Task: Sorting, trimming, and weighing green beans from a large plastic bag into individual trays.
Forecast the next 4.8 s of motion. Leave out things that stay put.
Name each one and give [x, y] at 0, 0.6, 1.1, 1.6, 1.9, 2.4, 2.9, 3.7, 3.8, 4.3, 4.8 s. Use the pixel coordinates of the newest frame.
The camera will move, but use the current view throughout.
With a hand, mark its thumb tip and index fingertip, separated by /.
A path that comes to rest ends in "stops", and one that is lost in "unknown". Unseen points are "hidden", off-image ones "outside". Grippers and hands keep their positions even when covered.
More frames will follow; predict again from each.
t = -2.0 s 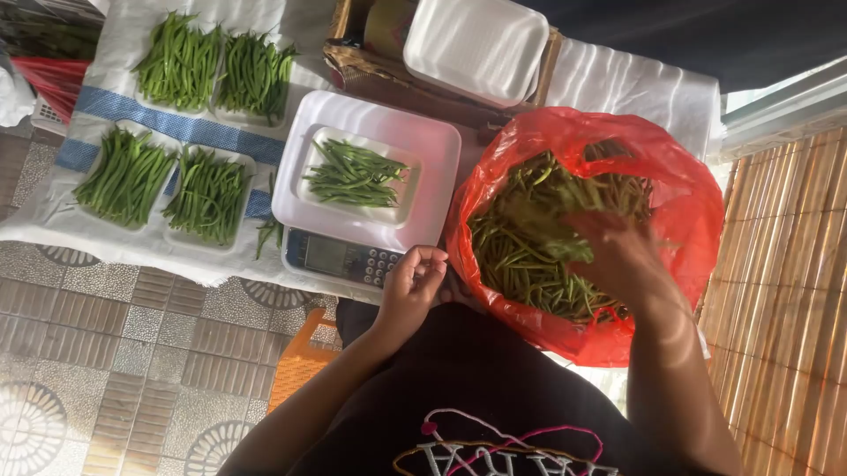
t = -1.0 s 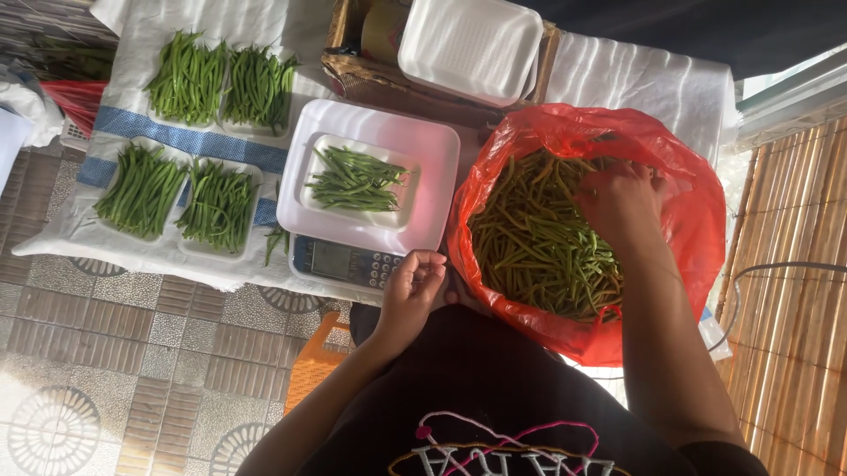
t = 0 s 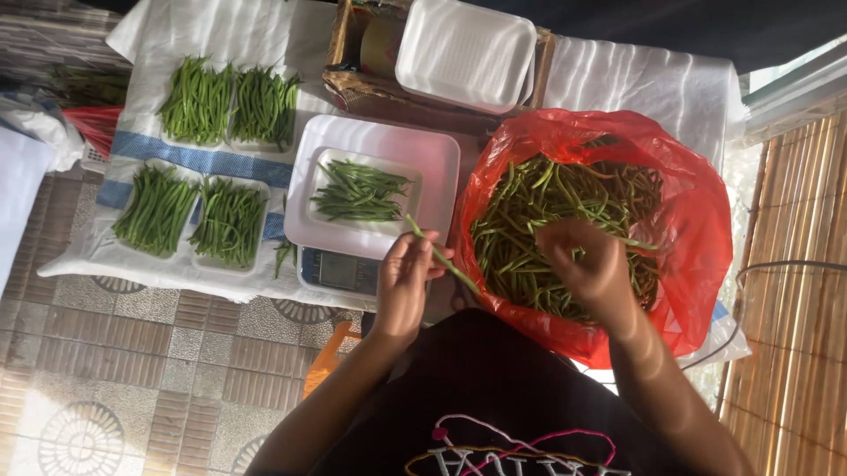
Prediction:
small bunch of green beans: [441, 257] [440, 267] [497, 261] [482, 271] [492, 277] [494, 265] [456, 261] [458, 272] [456, 270] [476, 254] [387, 186]
left hand: [426, 242]/[437, 234] [434, 255]/[443, 250] [493, 252]/[497, 239] [482, 255]/[486, 249] [493, 255]/[498, 251] [486, 244]/[499, 237] [441, 238]/[454, 227] [449, 254]/[463, 243] [449, 253]/[462, 241] [471, 239]/[480, 225] [361, 176]/[367, 170]
right hand: [544, 242]/[535, 234] [531, 181]/[531, 170] [493, 237]/[497, 230] [583, 232]/[582, 224] [612, 228]/[608, 221] [528, 326]/[507, 310] [539, 281]/[542, 289] [545, 176]/[545, 169] [541, 170]/[543, 163] [466, 231]/[460, 216] [494, 238]/[489, 215]

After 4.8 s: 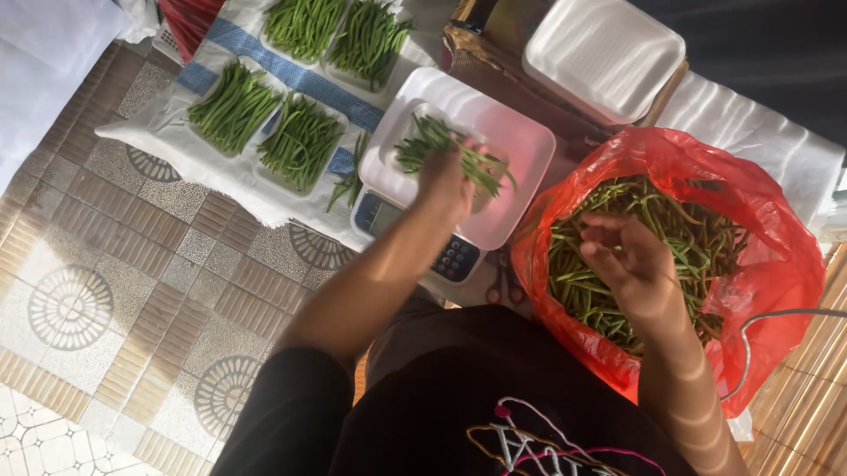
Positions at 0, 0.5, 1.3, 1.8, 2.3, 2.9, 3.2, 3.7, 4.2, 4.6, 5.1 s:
small bunch of green beans: hidden hidden hidden hidden [669, 342] [567, 292] [537, 267] [530, 274] [593, 284] [617, 286] [548, 237]
left hand: [455, 140]/[458, 136] [437, 134]/[445, 131] [456, 146]/[453, 140] [505, 264]/[508, 256] [601, 279]/[604, 248] [593, 292]/[597, 284] [549, 249]/[552, 225] [543, 255]/[544, 242] [616, 273]/[609, 262] [638, 273]/[637, 260] [546, 214]/[552, 203]
right hand: [586, 242]/[586, 219] [647, 288]/[660, 307] [688, 218]/[686, 221] [683, 218]/[686, 221] [620, 308]/[632, 304] [562, 299]/[570, 296] [669, 229]/[672, 226] [670, 250]/[660, 244] [727, 242]/[756, 219] [643, 260]/[658, 245] [595, 221]/[603, 214]

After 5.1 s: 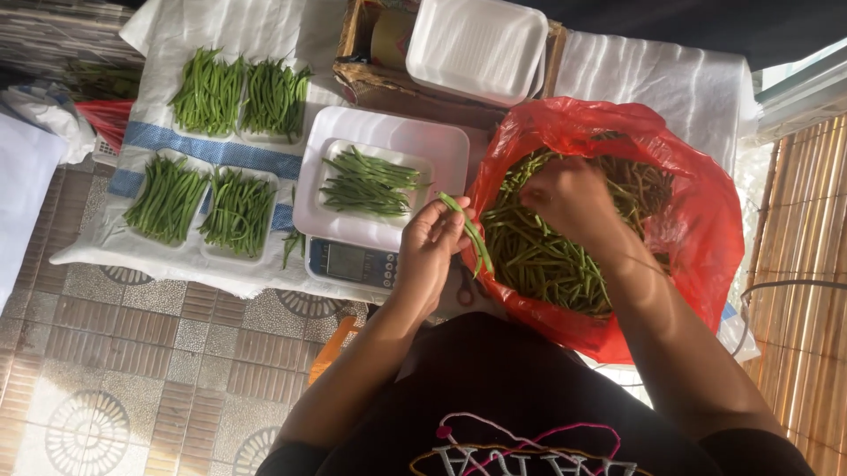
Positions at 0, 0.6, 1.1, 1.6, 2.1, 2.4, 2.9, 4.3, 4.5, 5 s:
small bunch of green beans: [471, 234] [474, 235] [488, 232] [481, 231] [371, 191] hidden hidden hidden hidden hidden
left hand: [459, 214]/[466, 202] [468, 219]/[471, 203] [481, 214]/[481, 210] [469, 211]/[468, 205] [354, 188]/[351, 197] [354, 198]/[341, 191] [361, 190]/[340, 182] [356, 230]/[349, 217] [365, 227]/[359, 215] [576, 161]/[577, 89]
right hand: [522, 201]/[527, 192] [539, 178]/[538, 172] [484, 212]/[482, 202] [474, 214]/[475, 211] [556, 241]/[552, 223] [620, 227]/[618, 214] [669, 222]/[677, 213] [717, 162]/[725, 131] [692, 181]/[671, 170] [634, 144]/[641, 108]

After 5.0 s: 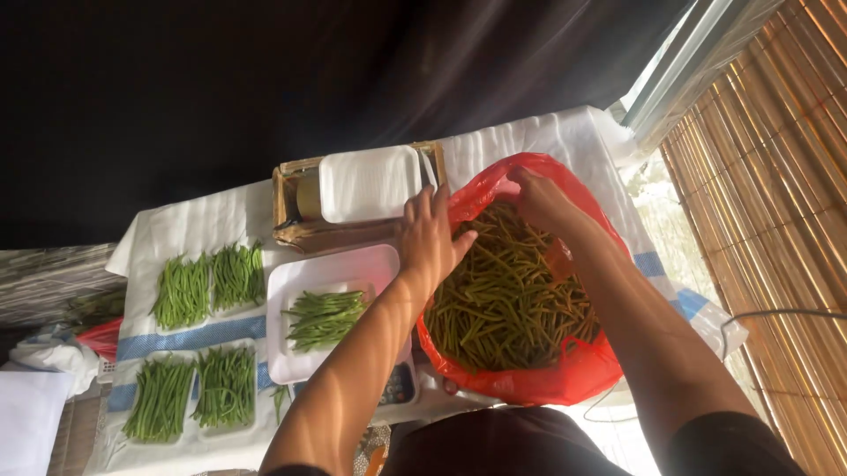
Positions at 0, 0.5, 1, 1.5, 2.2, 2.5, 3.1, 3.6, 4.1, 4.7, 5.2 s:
red plastic bag of green beans: [520, 280] [520, 293] [515, 291] [518, 285] [509, 282] [504, 279] stops
small bunch of green beans: hidden hidden hidden hidden hidden hidden hidden hidden hidden [500, 248] [453, 335]
left hand: [473, 237]/[445, 189] [442, 201]/[441, 193] [444, 206]/[446, 192] [442, 203]/[442, 194] [448, 215]/[445, 187] [436, 205]/[435, 177] [441, 221]/[412, 177] [450, 219]/[449, 194] [459, 231]/[458, 235] [463, 284]/[466, 277] [434, 311]/[441, 305]
right hand: [517, 205]/[509, 178] [507, 209]/[494, 202] [486, 215]/[488, 205] [487, 241]/[482, 221] [491, 235]/[476, 205] [504, 243]/[484, 207] [474, 298]/[443, 278] [521, 240]/[500, 230] [566, 226]/[558, 219] [507, 281]/[503, 275] [445, 343]/[447, 348]

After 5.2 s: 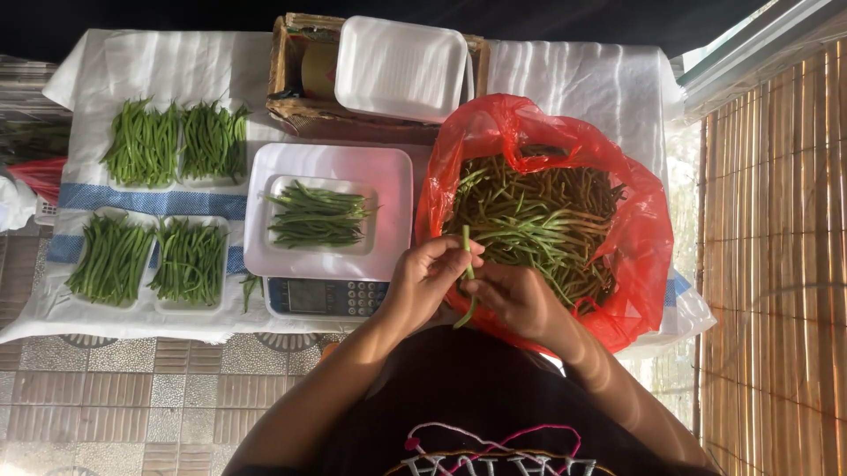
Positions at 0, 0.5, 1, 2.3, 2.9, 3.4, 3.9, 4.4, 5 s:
small bunch of green beans: [470, 276] [467, 269] [503, 261] [323, 224] hidden hidden hidden hidden hidden
small bunch of green beans: hidden hidden hidden hidden hidden hidden [541, 212] [447, 252] [445, 273]
left hand: [473, 253]/[480, 247] [449, 242]/[465, 238] [484, 238]/[489, 232] [295, 246]/[287, 246] [324, 253]/[318, 241] [359, 256]/[354, 247] [473, 281]/[487, 261] [417, 236]/[435, 232] [425, 255]/[440, 251]
right hand: [469, 287]/[468, 292] [582, 208]/[578, 204] [489, 241]/[493, 224] [552, 229]/[549, 215] [575, 208]/[560, 202] [601, 198]/[595, 200] [566, 208]/[570, 204] [606, 212]/[602, 211] [562, 233]/[561, 227]

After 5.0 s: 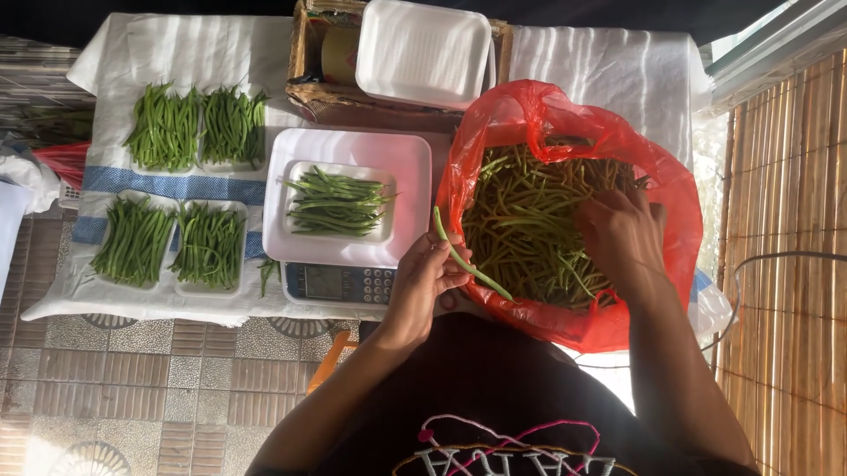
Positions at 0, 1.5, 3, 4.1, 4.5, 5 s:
left hand: [444, 243]/[458, 240] [464, 263]/[467, 246] [338, 233]/[322, 226] [394, 231]/[388, 214] [392, 239]/[390, 229] [480, 253]/[478, 221]
right hand: [582, 224]/[582, 218] [475, 267]/[467, 260] [604, 228]/[599, 220] [624, 203]/[630, 202] [583, 228]/[591, 214] [491, 247]/[474, 234]

